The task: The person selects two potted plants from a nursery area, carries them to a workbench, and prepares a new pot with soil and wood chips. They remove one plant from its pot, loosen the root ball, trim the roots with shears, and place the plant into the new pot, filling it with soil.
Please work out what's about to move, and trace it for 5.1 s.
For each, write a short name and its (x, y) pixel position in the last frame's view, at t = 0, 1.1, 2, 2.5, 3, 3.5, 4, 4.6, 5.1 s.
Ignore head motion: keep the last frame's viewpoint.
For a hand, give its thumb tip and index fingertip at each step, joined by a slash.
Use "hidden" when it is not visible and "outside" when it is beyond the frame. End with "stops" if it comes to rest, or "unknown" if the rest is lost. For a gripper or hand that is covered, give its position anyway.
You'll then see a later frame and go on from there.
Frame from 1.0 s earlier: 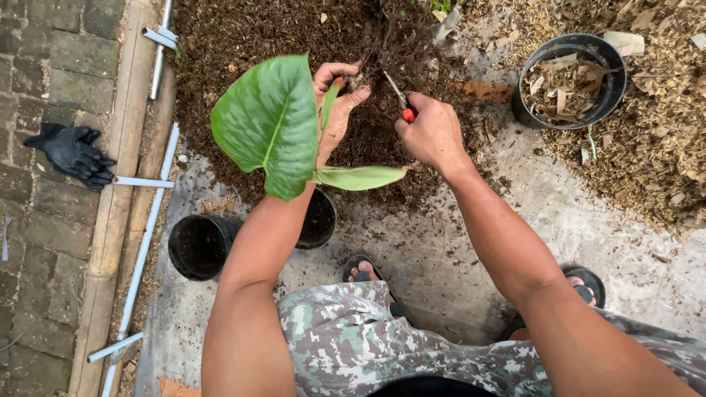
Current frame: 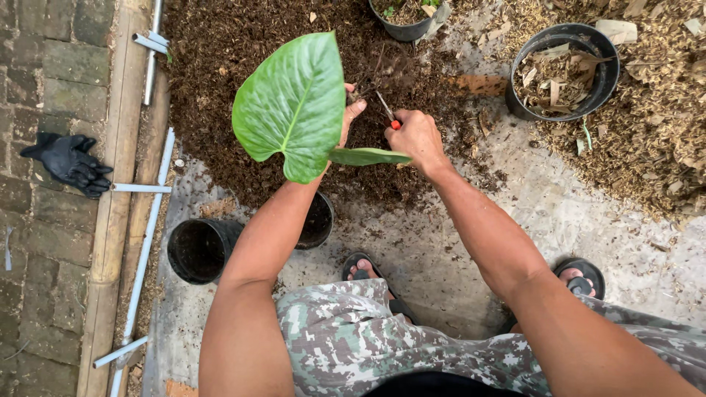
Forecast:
plant with large heart-shaped leaf: (320, 116) (249, 30) (313, 46) (323, 44) (307, 42) (310, 47) (295, 36) (321, 79) (446, 29)
red-handled pruning shears: (393, 119) (432, 156) stops
left hand: (364, 99)/(352, 85) (264, 29)/(248, 13) (337, 70)/(326, 45) (358, 64)/(336, 47) (360, 65)/(342, 55) (354, 64)/(343, 58) (332, 52)/(327, 48) (330, 116)/(344, 88) (428, 78)/(438, 54)
right hand: (394, 133)/(394, 136) (397, 91)/(397, 72) (453, 37)/(450, 26) (453, 45)/(453, 32) (371, 115)/(373, 81) (368, 123)/(381, 77) (377, 135)/(376, 109) (381, 106)/(374, 106) (487, 10)/(464, 37)

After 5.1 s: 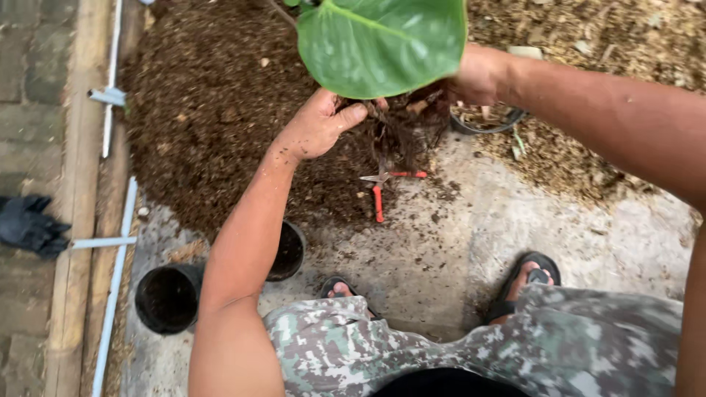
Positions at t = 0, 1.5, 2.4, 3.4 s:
plant with large heart-shaped leaf: (377, 68) (455, 55) (499, 65) (505, 63)
left hand: (368, 110)/(374, 89) (455, 81)/(452, 79) (482, 93)/(474, 85) (485, 98)/(477, 87)
right hand: (411, 50)/(397, 72) (519, 52)/(500, 60) (489, 132)/(515, 105) (516, 107)/(519, 90)

